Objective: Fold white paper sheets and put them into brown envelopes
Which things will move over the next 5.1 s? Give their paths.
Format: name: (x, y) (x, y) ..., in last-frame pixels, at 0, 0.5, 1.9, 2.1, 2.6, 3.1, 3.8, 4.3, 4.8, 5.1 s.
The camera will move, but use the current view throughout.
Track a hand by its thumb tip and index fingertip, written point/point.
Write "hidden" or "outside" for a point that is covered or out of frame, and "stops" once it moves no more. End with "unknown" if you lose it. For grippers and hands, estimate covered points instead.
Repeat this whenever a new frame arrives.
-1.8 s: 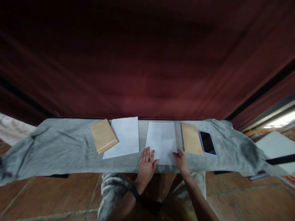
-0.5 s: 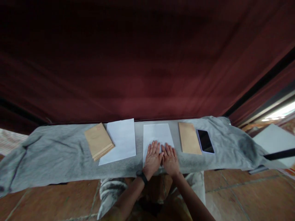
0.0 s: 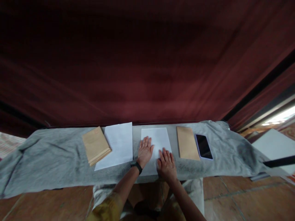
left hand: (152, 146)/(151, 139) (155, 150)/(155, 142) (147, 150)/(144, 142) (148, 152)/(147, 143) (152, 160)/(149, 149) (151, 161)/(150, 150) (155, 143)/(155, 136) (149, 140)/(147, 134) (158, 167)/(158, 156) (156, 172)/(157, 160)
right hand: (160, 160)/(160, 151) (157, 145)/(157, 138) (157, 153)/(159, 144) (159, 155)/(161, 146) (161, 158)/(166, 149) (161, 158)/(164, 149) (157, 140)/(157, 134) (159, 137)/(163, 131) (157, 148)/(157, 140) (160, 167)/(159, 156)

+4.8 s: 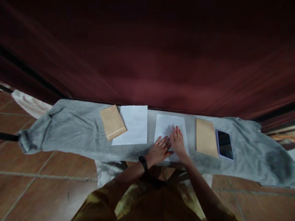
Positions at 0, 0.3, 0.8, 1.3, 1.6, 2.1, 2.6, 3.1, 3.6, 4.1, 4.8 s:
left hand: (172, 154)/(173, 144) (170, 158)/(172, 147) (169, 162)/(172, 149) (168, 163)/(171, 149) (168, 164)/(171, 150) (168, 163)/(170, 147) (168, 158)/(168, 142) (173, 140)/(170, 130) (168, 138)/(163, 129) (174, 130)/(172, 123) (168, 124)/(167, 117)
right hand: (172, 135)/(173, 127) (174, 154)/(173, 144) (175, 149)/(176, 139) (177, 156)/(177, 145) (175, 160)/(175, 149) (174, 158)/(173, 147) (175, 156)/(174, 146) (176, 156)/(174, 146) (174, 135)/(175, 127) (174, 133)/(174, 125) (171, 121)/(172, 116)

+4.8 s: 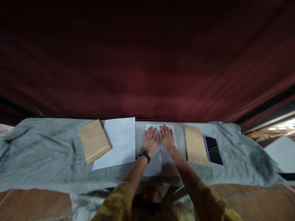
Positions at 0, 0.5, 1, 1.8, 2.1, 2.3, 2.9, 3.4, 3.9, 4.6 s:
left hand: (157, 136)/(156, 129) (154, 138)/(150, 130) (160, 157)/(161, 146) (157, 176)/(157, 163) (151, 175)/(157, 167) (149, 175)/(158, 166) (143, 175)/(149, 173) (145, 159)/(144, 149) (146, 149)/(145, 150) (149, 153)/(150, 144)
right hand: (160, 133)/(161, 127) (167, 132)/(171, 126) (161, 150)/(159, 141) (170, 165)/(170, 154) (170, 165)/(170, 154) (170, 164)/(170, 153) (182, 172)/(176, 159) (179, 160)/(176, 161) unknown

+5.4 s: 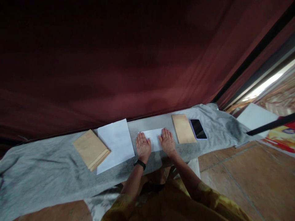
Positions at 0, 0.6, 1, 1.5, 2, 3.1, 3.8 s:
left hand: (148, 140)/(142, 133) (147, 140)/(144, 133) (147, 141)/(142, 133) (156, 139)/(151, 133) (149, 142)/(147, 134) (158, 141)/(153, 134) (149, 141)/(144, 135)
right hand: (160, 137)/(163, 130) (152, 137)/(153, 131) (159, 137)/(163, 130) (160, 138)/(162, 130) (152, 140)/(151, 133) (161, 141)/(161, 132) (158, 139)/(160, 132)

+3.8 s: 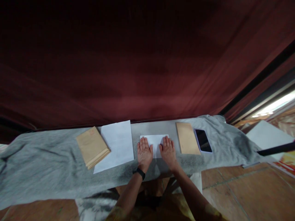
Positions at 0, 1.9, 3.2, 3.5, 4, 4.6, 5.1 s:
white paper sheet: (155, 146) (161, 134) (156, 149) stops
left hand: (151, 146)/(146, 139) (147, 145)/(145, 141) (154, 149)/(152, 141) (152, 149)/(150, 141) (152, 149)/(148, 140) (151, 150)/(148, 141) (153, 151)/(147, 143)
right hand: (160, 146)/(163, 138) (168, 142)/(162, 135) (159, 147)/(160, 140) (159, 146)/(159, 139) (162, 148)/(166, 139) (162, 147)/(165, 139) (162, 151)/(164, 142)

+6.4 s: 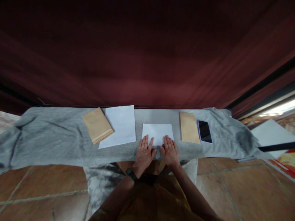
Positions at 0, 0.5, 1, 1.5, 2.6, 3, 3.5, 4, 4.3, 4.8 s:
left hand: (154, 150)/(153, 139) (163, 139)/(161, 130) (163, 141)/(163, 133) (161, 154)/(163, 145) (153, 140)/(148, 129) (152, 140)/(148, 130) (149, 139)/(148, 130) (149, 140)/(150, 130) (147, 148)/(155, 139) (145, 150)/(157, 140)
right hand: (161, 147)/(164, 138) (163, 148)/(166, 138) (164, 148)/(166, 138) (160, 141)/(159, 133) (163, 131)/(162, 126) (162, 125)/(162, 123) (166, 130)/(165, 130) (169, 133)/(169, 135) (170, 135)/(170, 138) (170, 141)/(168, 136)

